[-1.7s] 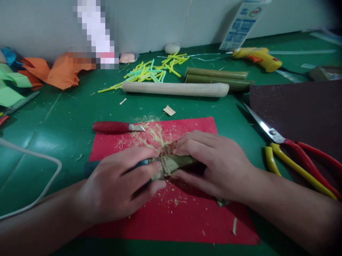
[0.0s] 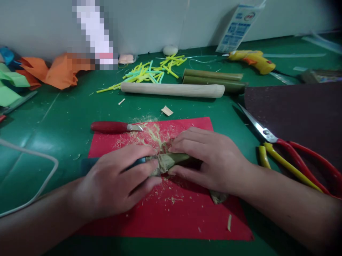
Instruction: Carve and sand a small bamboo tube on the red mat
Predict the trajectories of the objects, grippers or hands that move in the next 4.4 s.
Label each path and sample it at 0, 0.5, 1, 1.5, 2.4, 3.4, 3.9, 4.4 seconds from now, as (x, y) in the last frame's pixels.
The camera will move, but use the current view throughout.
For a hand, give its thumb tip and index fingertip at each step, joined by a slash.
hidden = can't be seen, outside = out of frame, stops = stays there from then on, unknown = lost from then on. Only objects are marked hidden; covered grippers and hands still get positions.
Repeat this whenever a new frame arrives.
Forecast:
small green bamboo tube: (178, 159) (172, 155) (176, 157) stops
sandpaper strip with blue backing: (127, 166) (126, 169) (129, 168) (127, 169) (128, 169) (125, 163) (129, 174) (126, 165)

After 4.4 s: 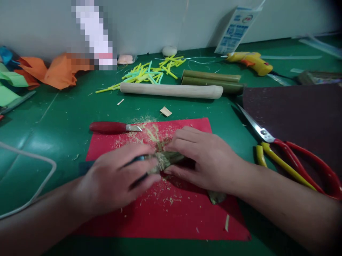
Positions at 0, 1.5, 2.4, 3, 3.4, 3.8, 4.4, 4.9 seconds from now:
sandpaper strip with blue backing: (125, 165) (126, 166) (124, 163) (127, 160) (127, 161) (128, 158) (128, 165) (127, 165)
left hand: (156, 178)/(158, 164) (154, 177)/(155, 165) (152, 170)/(153, 157) (154, 169)/(156, 157) (154, 172)/(157, 161) (154, 173)/(157, 162) (155, 178)/(158, 166) (155, 175)/(157, 164)

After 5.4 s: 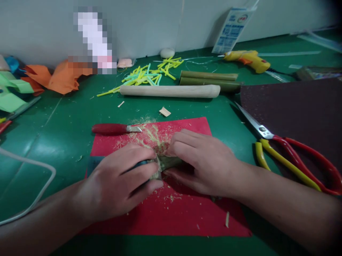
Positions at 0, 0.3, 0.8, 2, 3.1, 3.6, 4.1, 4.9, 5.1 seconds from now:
small green bamboo tube: (173, 162) (173, 163) (173, 162) (172, 163) (171, 162) (171, 162) (170, 161) (170, 155) (170, 156)
sandpaper strip with blue backing: (127, 169) (127, 168) (127, 172) (130, 172) (128, 162) (130, 168) (130, 166) (133, 165) (131, 160)
left hand: (156, 175)/(157, 164) (155, 174)/(156, 163) (155, 176)/(157, 166) (152, 172)/(152, 158) (152, 173)/(155, 161) (155, 174)/(154, 161) (158, 175)/(155, 162) (159, 168)/(152, 154) (157, 167)/(151, 153)
right hand: (169, 165)/(172, 161) (169, 167)/(173, 161) (169, 167)/(173, 161) (170, 168)/(171, 161) (168, 168)/(169, 161) (168, 167)/(169, 160) (169, 167)/(169, 161) (167, 163)/(164, 150) (167, 163)/(166, 153)

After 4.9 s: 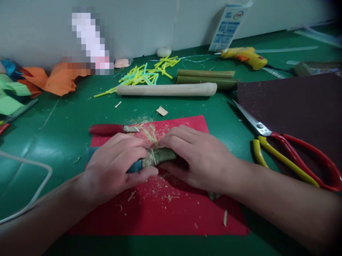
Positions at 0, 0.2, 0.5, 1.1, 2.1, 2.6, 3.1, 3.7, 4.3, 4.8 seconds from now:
sandpaper strip with blue backing: (130, 166) (128, 161) (130, 167) (126, 165) (127, 169) (124, 171) (125, 167) (116, 159) (129, 172) (127, 170)
left hand: (156, 168)/(149, 154) (154, 167)/(148, 153) (152, 170)/(148, 155) (153, 171)/(153, 160) (151, 171)/(151, 161) (152, 175)/(153, 165) (148, 164)/(148, 154) (136, 130)/(135, 139) (152, 168)/(151, 156) (152, 173)/(152, 157)
right hand: (164, 162)/(162, 150) (165, 162)/(163, 152) (166, 161)/(164, 152) (166, 161)/(162, 153) (167, 164)/(162, 156) (166, 164)/(163, 157) (165, 164)/(165, 157) (165, 163)/(163, 155) stops

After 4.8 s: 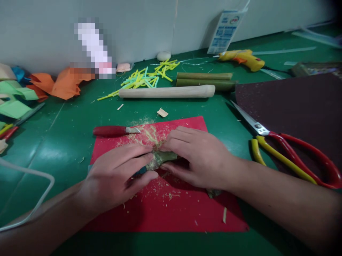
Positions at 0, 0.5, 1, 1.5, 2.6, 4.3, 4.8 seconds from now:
left hand: (153, 172)/(154, 157) (151, 168)/(155, 156) (150, 168)/(157, 155) (153, 163)/(158, 154) (153, 169)/(158, 161) unknown

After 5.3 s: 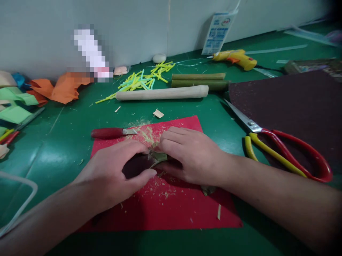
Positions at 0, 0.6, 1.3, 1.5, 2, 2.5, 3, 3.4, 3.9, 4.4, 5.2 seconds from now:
sandpaper strip with blue backing: (130, 168) (126, 167) (124, 170) (125, 165) (123, 169) (125, 169) (124, 167) (121, 166) (123, 166) (121, 168) (122, 159)
left hand: (150, 169)/(150, 154) (147, 164)/(152, 152) (149, 169)/(152, 157) (148, 165)/(151, 156) (147, 166)/(151, 155) (143, 166)/(148, 152) (143, 164)/(145, 156) (142, 158)/(146, 152) (144, 164)/(145, 154) (141, 159)/(145, 157) (141, 164)/(145, 162)

